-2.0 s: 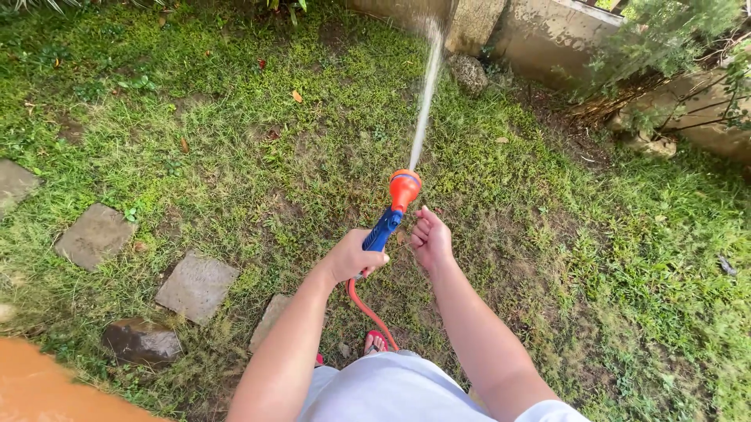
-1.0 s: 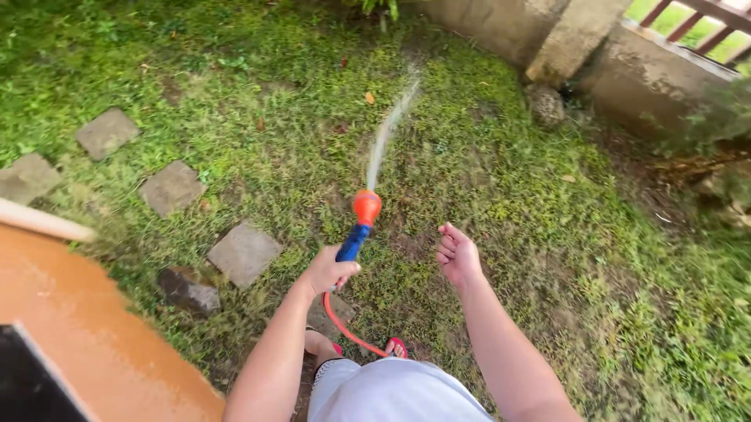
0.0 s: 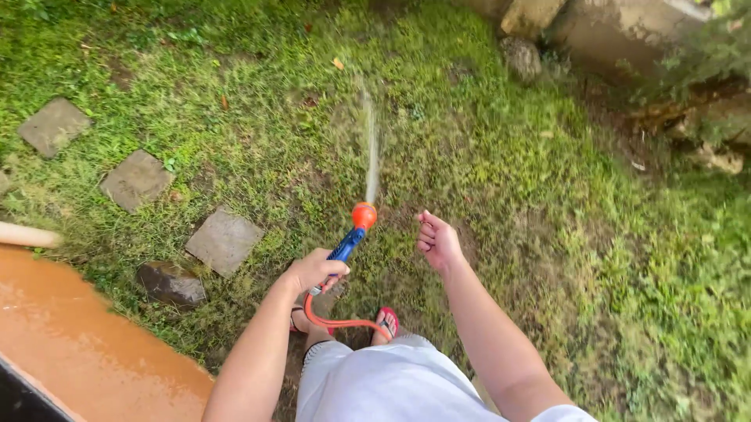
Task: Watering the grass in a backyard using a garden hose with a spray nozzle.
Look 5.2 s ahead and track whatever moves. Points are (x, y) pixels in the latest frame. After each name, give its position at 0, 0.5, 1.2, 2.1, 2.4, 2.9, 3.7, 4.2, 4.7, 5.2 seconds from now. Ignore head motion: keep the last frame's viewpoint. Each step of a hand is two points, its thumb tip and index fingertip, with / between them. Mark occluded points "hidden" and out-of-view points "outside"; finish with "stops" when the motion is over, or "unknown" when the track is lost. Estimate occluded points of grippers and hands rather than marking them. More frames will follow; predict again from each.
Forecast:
orange and blue spray nozzle with garden hose: (356, 236) (403, 294) (323, 284) (257, 261) (236, 259) (266, 234) (411, 305) (339, 261) (291, 235) (267, 209)
left hand: (346, 269)/(336, 278) (401, 299)/(383, 305) (329, 282)/(316, 301) (268, 282)/(270, 298) (254, 280)/(251, 294) (291, 246)/(292, 261) (351, 301)/(347, 304) (259, 216)/(257, 222) (200, 171)/(206, 174) (188, 160)/(196, 161)
right hand: (428, 213)/(422, 219) (506, 292)/(498, 294) (487, 275)/(479, 279) (414, 239)/(410, 248) (389, 234)/(384, 242) (297, 227)/(296, 240) (416, 313)/(420, 317) (341, 278)/(345, 271) (289, 251)/(297, 247) (263, 226)/(272, 225)

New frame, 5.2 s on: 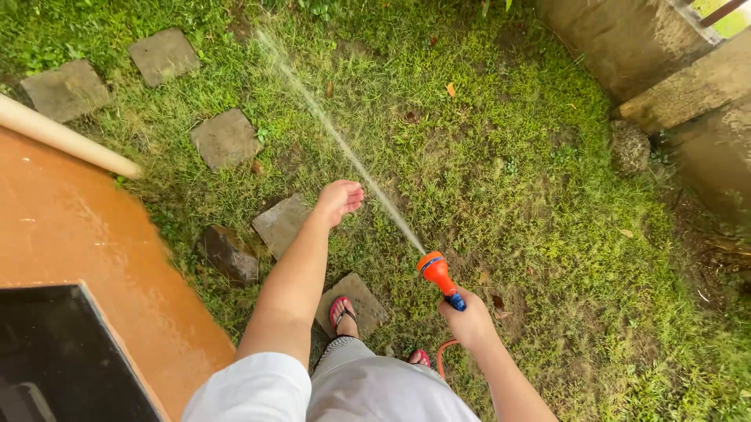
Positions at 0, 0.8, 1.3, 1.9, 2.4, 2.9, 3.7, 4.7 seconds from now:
orange and blue spray nozzle with garden hose: (446, 286) (477, 310) (499, 346) (505, 340) (504, 327) (495, 325) (484, 317) (498, 320)
left hand: (358, 184)/(361, 185) (377, 206)/(378, 210) (402, 257)/(400, 260) (385, 307)/(378, 304) (410, 313)/(403, 308) (410, 314)/(404, 309) (402, 308)/(395, 305) (401, 313)/(394, 309)
right hand: (441, 306)/(443, 303) (469, 332)/(473, 333) (490, 366)/(492, 367) (499, 361)/(498, 364) (496, 347)/(495, 346) (486, 345)/(489, 347) (477, 339)/(478, 341) (492, 338)/(494, 343)

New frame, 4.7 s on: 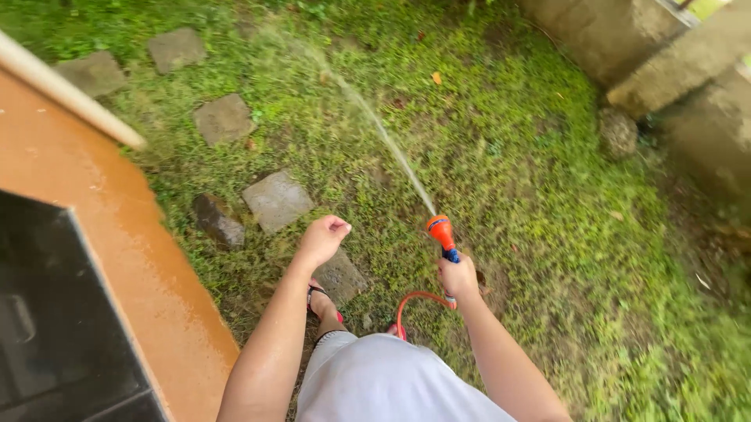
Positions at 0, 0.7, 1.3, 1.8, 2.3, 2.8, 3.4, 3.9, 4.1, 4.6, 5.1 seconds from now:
orange and blue spray nozzle with garden hose: (447, 244) (465, 315) (475, 301) (483, 304) (484, 301) (433, 264) (326, 181) (252, 114) (214, 67) outside outside
left hand: (349, 227)/(345, 228) (415, 251)/(410, 250) (413, 250)/(408, 250) (414, 249)/(408, 249) (437, 238)/(432, 238) (380, 230)/(375, 231) (287, 176)/(285, 180) (236, 145)/(236, 151) (210, 114)/(212, 121) (158, 51)/(161, 60) (173, 18)/(176, 27)
right hand: (441, 262)/(442, 266) (462, 335)/(465, 333) (469, 316)/(471, 314) (480, 318)/(482, 314) (474, 318)/(475, 322) (432, 281)/(437, 286) (322, 198)/(326, 201) (251, 134)/(255, 137) (214, 88)/(221, 96) (183, 3)/(192, 8) outside/(213, 3)

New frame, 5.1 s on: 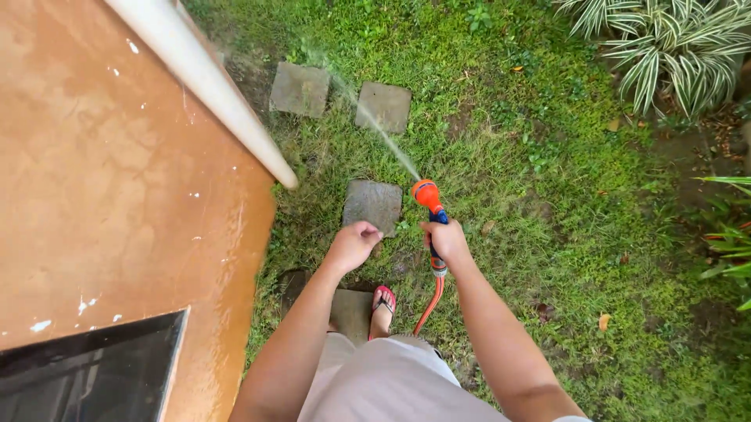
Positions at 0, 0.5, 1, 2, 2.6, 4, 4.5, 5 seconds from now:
orange and blue spray nozzle with garden hose: (434, 209) (441, 215) (442, 225) (428, 239) (433, 249) (462, 287) (485, 292) (463, 274)
left hand: (380, 234)/(375, 234) (390, 223)/(385, 223) (389, 228)/(384, 227) (383, 238)/(379, 239) (383, 240)/(377, 240) (406, 256)/(400, 254) stops
right hand: (424, 225)/(428, 236) (429, 229)/(431, 243) (429, 238)/(432, 249) (416, 254)/(419, 262) (421, 261)/(425, 269) (447, 299)/(447, 307) (467, 300)/(464, 302) (447, 286)/(447, 292)

